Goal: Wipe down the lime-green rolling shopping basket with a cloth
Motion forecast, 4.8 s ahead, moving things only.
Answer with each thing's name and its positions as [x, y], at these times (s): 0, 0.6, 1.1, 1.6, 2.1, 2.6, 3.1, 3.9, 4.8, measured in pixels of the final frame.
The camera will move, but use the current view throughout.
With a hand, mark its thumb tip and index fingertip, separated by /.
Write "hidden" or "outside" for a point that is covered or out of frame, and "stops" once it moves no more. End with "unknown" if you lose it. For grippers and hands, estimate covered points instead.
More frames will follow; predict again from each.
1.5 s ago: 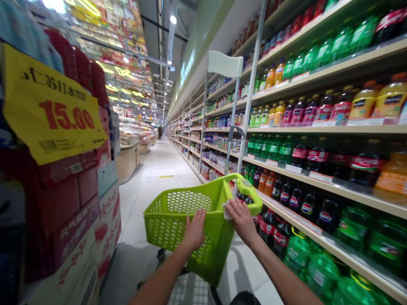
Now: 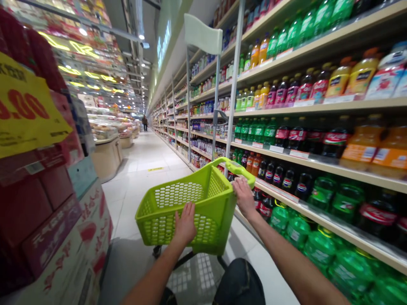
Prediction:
lime-green rolling shopping basket: [192, 212] [191, 211] [194, 210] [197, 207] [200, 208] [199, 207] [198, 202] [195, 206] [194, 210]
small whitish cloth: [239, 180] [207, 202] [216, 207] [188, 209] [152, 220] [176, 230] [186, 222] [202, 217] [220, 211]
left hand: [190, 227]/[193, 204] [183, 228]/[187, 206] [172, 231]/[175, 209] [159, 237]/[163, 215] [134, 236]/[139, 213] [145, 233]/[156, 215] [156, 227]/[167, 210] [174, 222]/[183, 206] [188, 228]/[194, 205]
right hand: [235, 193]/[229, 184] [210, 208]/[202, 203] [220, 216]/[212, 210] [192, 220]/[183, 214] [152, 236]/[145, 232] [173, 238]/[168, 235] [185, 229]/[178, 226] [201, 225]/[194, 221] [225, 219]/[218, 213]

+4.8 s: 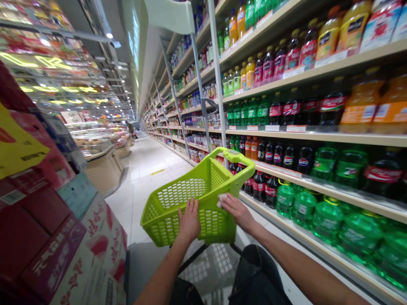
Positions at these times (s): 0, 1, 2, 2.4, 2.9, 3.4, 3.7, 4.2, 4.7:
lime-green rolling shopping basket: [197, 205] [197, 205] [197, 204] [198, 205] [198, 206] [199, 205] [201, 205] [202, 206] [206, 205]
small whitish cloth: [223, 201] [245, 162] [216, 188] [215, 188] [207, 192] [214, 194] [207, 198] [207, 200] [200, 205]
left hand: [193, 223]/[197, 200] [195, 222]/[198, 200] [192, 225]/[191, 202] [188, 227]/[188, 205] [184, 229]/[184, 207] [216, 198]/[211, 188] [203, 200]/[205, 193] [210, 202]/[207, 192] [199, 208]/[201, 199]
right hand: [229, 208]/[221, 203] [248, 171]/[241, 164] [223, 192]/[214, 189] [218, 193]/[211, 190] [209, 197]/[203, 194] [224, 195]/[215, 183] [227, 194]/[216, 187] [225, 196]/[215, 189] [217, 202]/[208, 195]

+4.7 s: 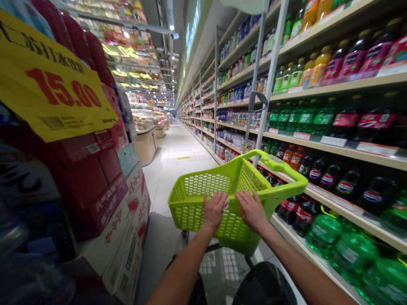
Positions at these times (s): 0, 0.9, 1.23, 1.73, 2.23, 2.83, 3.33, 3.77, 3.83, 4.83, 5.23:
lime-green rolling shopping basket: [230, 204] [230, 206] [231, 204] [231, 205] [232, 206] [231, 207] [230, 205] [231, 205] [230, 206] [230, 197] [226, 191]
small whitish cloth: [224, 202] [209, 204] [188, 202] [190, 202] [199, 202] [210, 203] [216, 202] [222, 202] [229, 200] [185, 204] [208, 215]
left hand: [222, 205]/[225, 196] [209, 206]/[213, 199] [192, 206]/[197, 197] [196, 205]/[200, 196] unknown
right hand: [242, 206]/[234, 195] [241, 206]/[234, 194] [241, 206]/[235, 194] [242, 207]/[235, 194] [242, 207]/[236, 195] [242, 207]/[234, 194] [243, 207]/[235, 194] [241, 207]/[235, 195] [242, 208]/[235, 195] [240, 197]/[237, 186] [226, 206]/[224, 197]

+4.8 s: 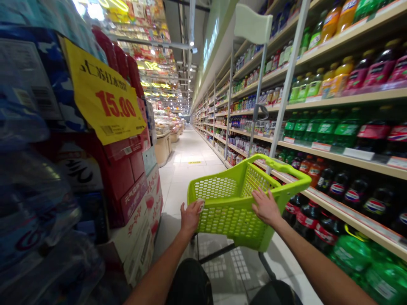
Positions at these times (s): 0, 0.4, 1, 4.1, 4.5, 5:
lime-green rolling shopping basket: [242, 203] [239, 198] [239, 195] [243, 197] [245, 193] [250, 198]
small whitish cloth: [199, 206] [220, 219] [220, 210] [242, 220] [238, 219] [245, 225]
left hand: [198, 208]/[205, 202] [213, 220]/[218, 215] [218, 210]/[224, 205] unknown
right hand: [252, 205]/[249, 194] [239, 213]/[236, 204] [251, 220]/[247, 211] [252, 222]/[246, 220] [244, 222]/[237, 215] [252, 231]/[245, 223]

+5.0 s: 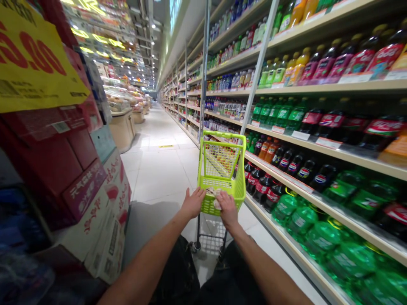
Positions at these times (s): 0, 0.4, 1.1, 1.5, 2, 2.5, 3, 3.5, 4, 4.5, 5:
lime-green rolling shopping basket: [222, 176] [219, 176] [222, 176] [218, 176] [218, 176] [217, 176] [225, 173] [230, 173] [229, 176] [224, 177] [222, 176]
small whitish cloth: [217, 200] [209, 197] [211, 219] [216, 207] [210, 208] [213, 200] [224, 206] [224, 210] [226, 216] [211, 204] [205, 196]
left hand: [198, 202]/[207, 192] [196, 201]/[205, 190] [202, 203]/[209, 191] [213, 209]/[213, 209] [208, 204]/[211, 206] [198, 203]/[204, 191] [199, 199]/[204, 188] [201, 200]/[207, 189] [194, 197]/[202, 189] stops
right hand: [223, 204]/[217, 198] [206, 211]/[201, 208] [218, 221]/[209, 214] [222, 207]/[218, 197] [214, 209]/[210, 202] [213, 213]/[208, 211] [219, 214]/[215, 212] [219, 218]/[215, 216] [219, 218]/[216, 217] [208, 216]/[203, 213] [203, 213]/[198, 209]

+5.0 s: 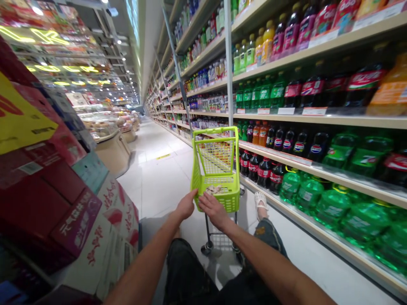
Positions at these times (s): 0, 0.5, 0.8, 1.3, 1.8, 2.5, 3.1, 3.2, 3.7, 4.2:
lime-green rolling shopping basket: [216, 174] [222, 179] [230, 189] [225, 185] [222, 187] [223, 185] [222, 182] [222, 182] [224, 181] [226, 180]
small whitish cloth: [205, 197] [237, 198] [245, 204] [226, 209] [225, 208] [221, 207] [233, 206] [230, 206] [229, 207] [224, 204]
left hand: [191, 204]/[199, 191] [204, 213]/[212, 204] [214, 231]/[222, 215] [209, 220]/[211, 202] [207, 229]/[209, 205] [208, 227]/[209, 203] [234, 210]/[237, 201] [223, 209]/[227, 202] stops
right hand: [206, 215]/[201, 212] [235, 204]/[228, 200] [246, 213]/[235, 206] [235, 217]/[226, 212] [231, 218]/[223, 213] [230, 213]/[222, 208] [244, 218]/[235, 197] [248, 217]/[238, 195] [252, 212]/[245, 193] [250, 207]/[243, 192]

